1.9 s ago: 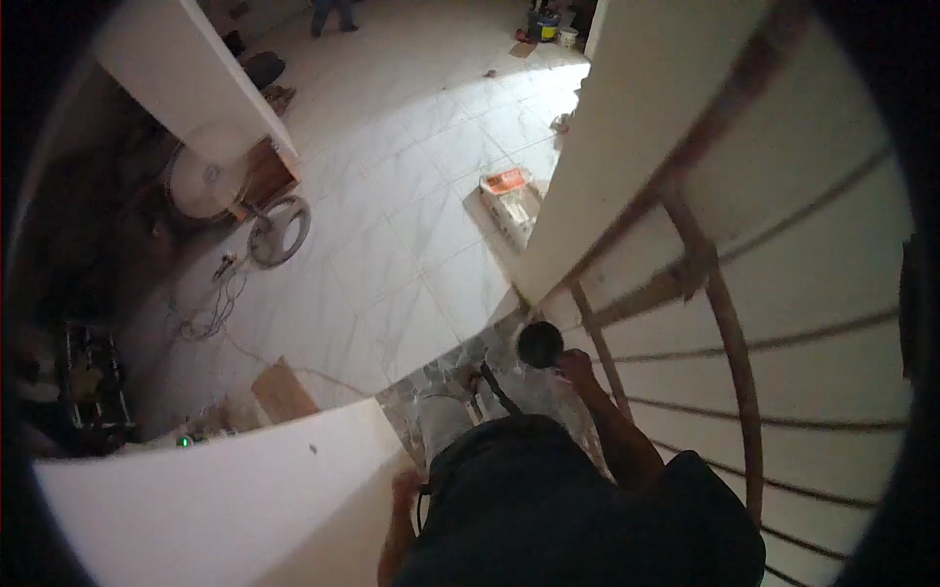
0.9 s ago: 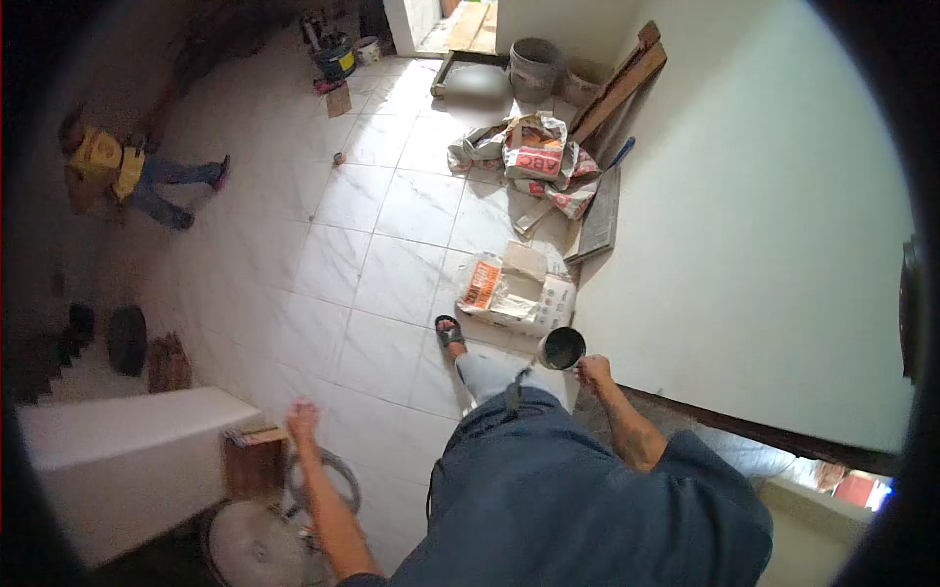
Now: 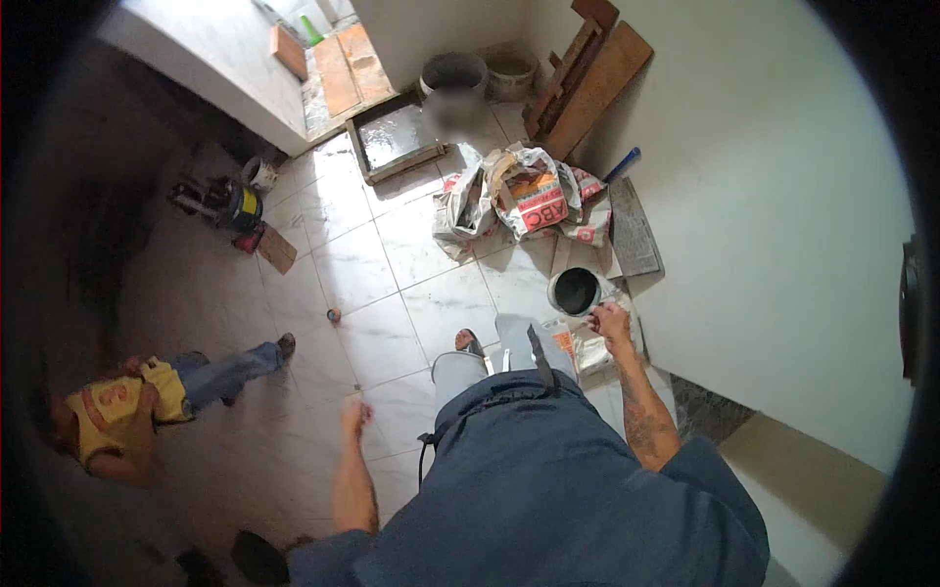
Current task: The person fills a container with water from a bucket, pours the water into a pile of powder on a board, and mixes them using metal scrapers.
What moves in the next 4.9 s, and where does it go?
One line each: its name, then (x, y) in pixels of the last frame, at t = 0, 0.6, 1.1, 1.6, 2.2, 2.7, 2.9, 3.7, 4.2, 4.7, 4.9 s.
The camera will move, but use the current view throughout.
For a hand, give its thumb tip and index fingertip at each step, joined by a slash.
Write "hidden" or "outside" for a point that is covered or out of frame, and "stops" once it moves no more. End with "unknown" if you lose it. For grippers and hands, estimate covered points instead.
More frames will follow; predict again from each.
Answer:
open dark green container with yellow label: (574, 291) (543, 153) (519, 65) (501, 47) (507, 63) (510, 67) (507, 71) (507, 49) (534, 27) (590, 158) (607, 297)
left hand: (361, 399)/(366, 404) (412, 151)/(417, 154) (461, 77)/(465, 83) (497, 79)/(502, 83) (500, 92)/(502, 95) (502, 89)/(505, 91) (502, 88)/(504, 90) (492, 76)/(493, 70) (523, 31)/(546, 12) (560, 165)/(623, 164) (577, 281)/(643, 307)
right hand: (592, 306)/(592, 306) (561, 165)/(563, 169) (535, 70)/(539, 74) (510, 46)/(515, 48) (503, 66)/(506, 64) (505, 73)/(506, 73) (504, 74)/(506, 75) (515, 53)/(519, 57) (538, 40)/(542, 48) (586, 180)/(588, 195) (595, 309)/(588, 320)

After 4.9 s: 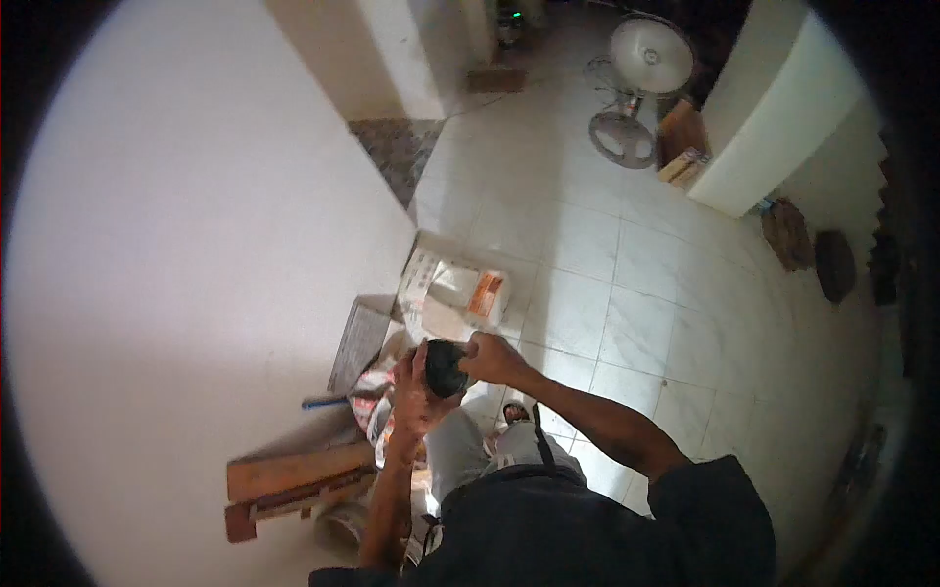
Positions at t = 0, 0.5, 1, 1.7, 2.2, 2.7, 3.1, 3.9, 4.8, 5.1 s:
open dark green container with yellow label: (445, 367) (546, 186) (502, 90) (375, 53) (309, 56) (257, 66) (224, 89) (177, 117) (148, 147) (147, 143)
left hand: (459, 395)/(423, 342) (551, 207)/(534, 152) (507, 106)/(484, 76) (382, 59)/(357, 51) (316, 58)/(296, 57) (264, 66)/(247, 70) (231, 87)/(217, 92) (180, 115)/(170, 121) (150, 147)/(143, 150) (149, 143)/(143, 145)
right hand: (461, 365)/(471, 356) (573, 189)/(572, 196) (618, 193)/(619, 200) (450, 44)/(454, 48) (457, 83)/(460, 81) (330, 65)/(332, 65) (305, 78)/(307, 78) (218, 110)/(220, 110) (200, 130)/(202, 129) (177, 129)/(179, 129)

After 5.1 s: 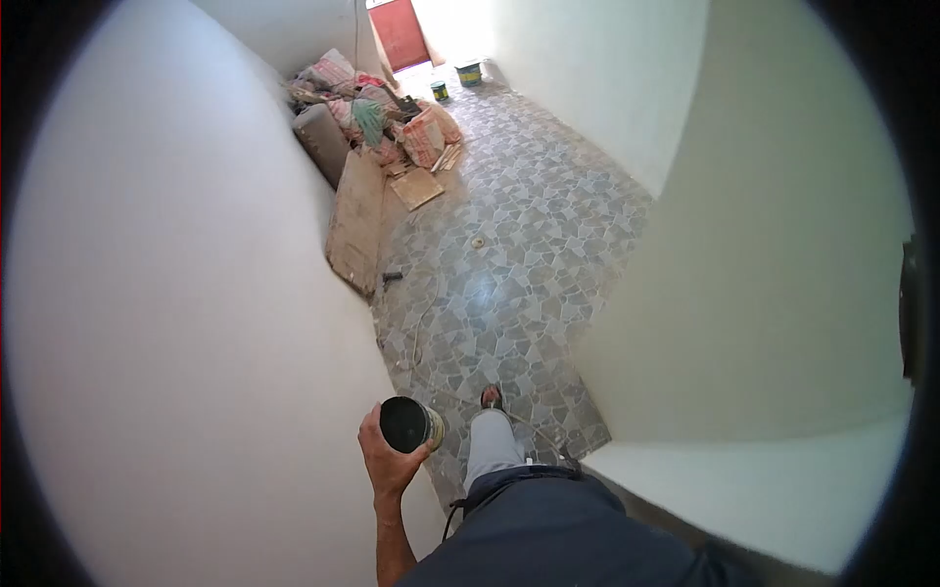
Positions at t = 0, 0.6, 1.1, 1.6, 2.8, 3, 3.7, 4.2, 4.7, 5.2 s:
open dark green container with yellow label: (410, 424) (459, 139) (474, 79) (473, 45) (455, 19) (456, 20) (458, 20) (462, 34) (466, 45) (466, 50)
left hand: (429, 444)/(380, 407) (460, 162)/(448, 130) (479, 88)/(468, 71) (475, 51)/(469, 40) (455, 22)/(454, 15) (455, 21)/(455, 15) (454, 21)/(456, 15) (443, 42)/(444, 43) (443, 73)/(443, 74) (452, 69)/(452, 70)
right hand: (568, 380)/(570, 382) (582, 337)/(587, 347) (551, 133)/(553, 139) (493, 52)/(496, 55) (462, 20)/(464, 21) (461, 19)/(463, 20) (462, 20)/(464, 21) (464, 32)/(466, 33) (468, 43)/(470, 44) (468, 47)/(470, 48)

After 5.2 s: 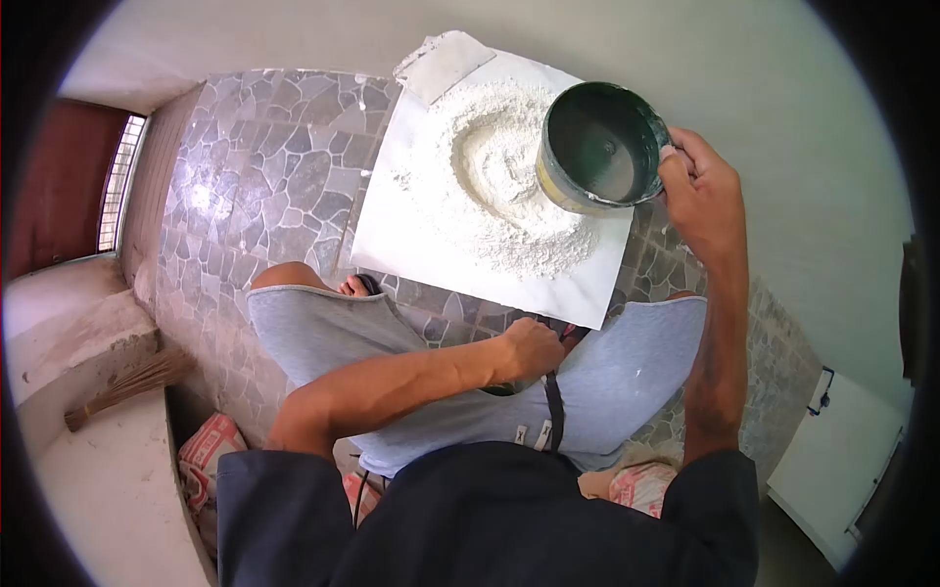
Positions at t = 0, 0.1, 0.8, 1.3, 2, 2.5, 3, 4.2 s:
open dark green container with yellow label: (599, 150) (598, 154) (588, 179) (572, 157) (561, 154) (556, 157) (553, 159) (548, 165)
left hand: (542, 360)/(538, 360) (541, 364)/(537, 362) (535, 383)/(543, 365) (505, 360)/(508, 349) (512, 344)/(512, 337) (516, 351)/(513, 343) (516, 352)/(513, 343) (508, 334)/(507, 326)
right hand: (666, 152)/(657, 140) (664, 157)/(654, 145) (651, 172)/(649, 157) (634, 152)/(635, 125) (618, 141)/(606, 96) (611, 140)/(598, 94) (604, 139)/(589, 93) (597, 139)/(581, 97)

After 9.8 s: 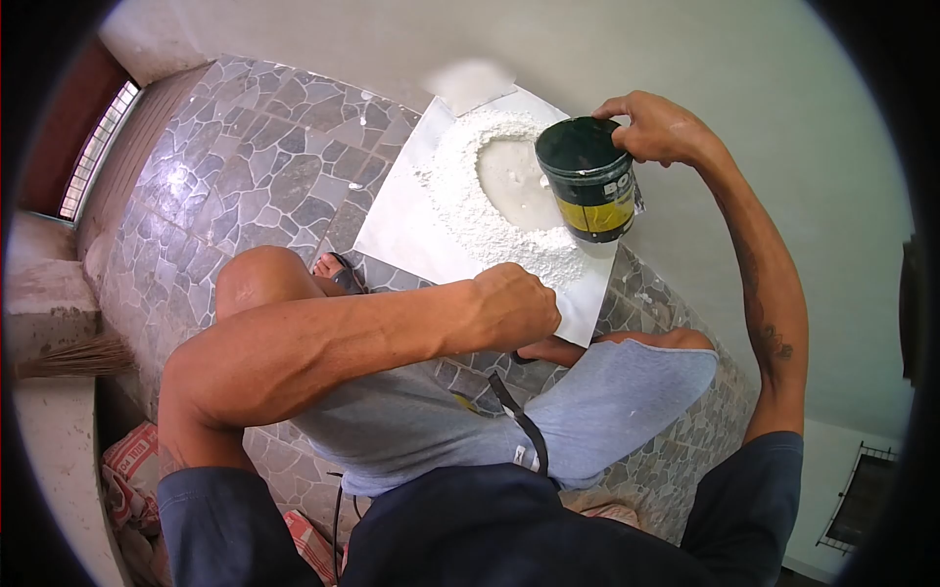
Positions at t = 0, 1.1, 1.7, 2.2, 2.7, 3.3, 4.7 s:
open dark green container with yellow label: (587, 178) (594, 179) (602, 179) (613, 178) (603, 167) (603, 127) (574, 118)
left hand: (527, 320)/(523, 316) (525, 320)/(522, 316) (526, 320)/(521, 316) (526, 325)/(522, 319) (521, 314)/(520, 310) (571, 190)/(579, 75) (548, 169)/(583, 79)
right hand: (631, 141)/(601, 114) (637, 140)/(604, 117) (645, 137)/(612, 117) (660, 138)/(625, 114) (650, 128)/(618, 102) (658, 139)/(648, 105) (686, 183)/(672, 181)

